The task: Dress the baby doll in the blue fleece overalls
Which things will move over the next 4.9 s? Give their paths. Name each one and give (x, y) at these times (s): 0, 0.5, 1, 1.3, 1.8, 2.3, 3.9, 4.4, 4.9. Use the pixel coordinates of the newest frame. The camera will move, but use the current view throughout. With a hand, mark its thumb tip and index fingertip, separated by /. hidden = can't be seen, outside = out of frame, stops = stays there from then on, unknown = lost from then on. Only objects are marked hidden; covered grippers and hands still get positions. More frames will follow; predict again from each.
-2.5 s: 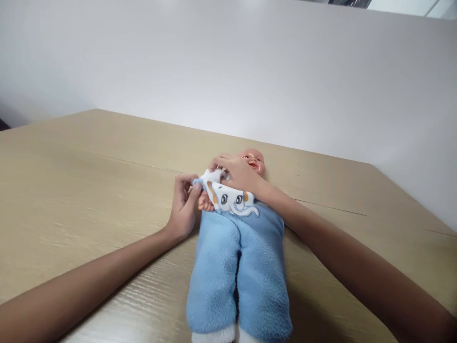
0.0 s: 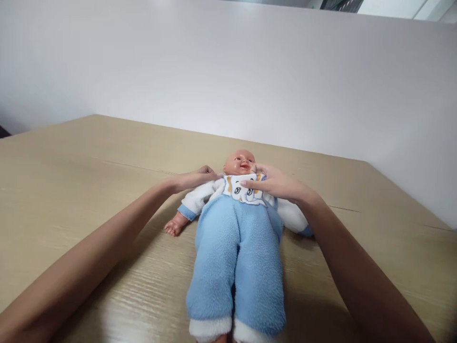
left hand: (221, 177)/(216, 180) (204, 203)/(210, 187) (190, 208)/(197, 184) (232, 185)/(238, 166) (280, 192)/(277, 192) (274, 192)/(278, 187) (261, 186)/(262, 181) (265, 187)/(262, 184) (236, 190)/(235, 182)

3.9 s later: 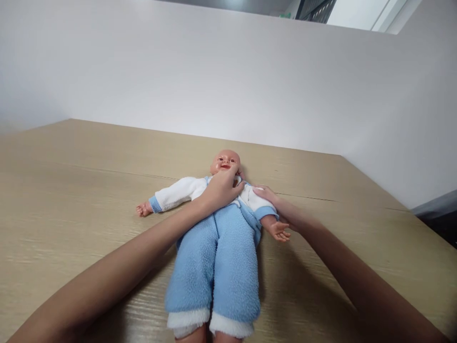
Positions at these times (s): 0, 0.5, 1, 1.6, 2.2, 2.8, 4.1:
left hand: (242, 182)/(243, 178) (246, 184)/(243, 181) (216, 187)/(215, 181) (190, 197)/(192, 207) (189, 206)/(188, 210) (191, 199)/(193, 203) (259, 206)/(259, 187)
right hand: (255, 182)/(251, 188) (282, 215)/(283, 211) (278, 221)/(277, 205) (250, 203)/(253, 213) (248, 206)/(251, 213) (249, 206)/(253, 209) (279, 207)/(287, 190)

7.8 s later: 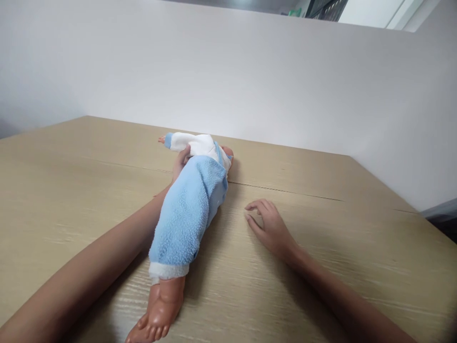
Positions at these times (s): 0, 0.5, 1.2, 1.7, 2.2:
baby doll in white top: hidden (219, 184) (229, 190) (233, 195) (237, 199)
blue fleece overalls: hidden (207, 218) (219, 227) (223, 232) (231, 232)
right hand: (249, 214)/(247, 212) (267, 224)/(265, 228) (267, 223)/(267, 226) (265, 224)/(263, 228) (284, 207)/(279, 208)

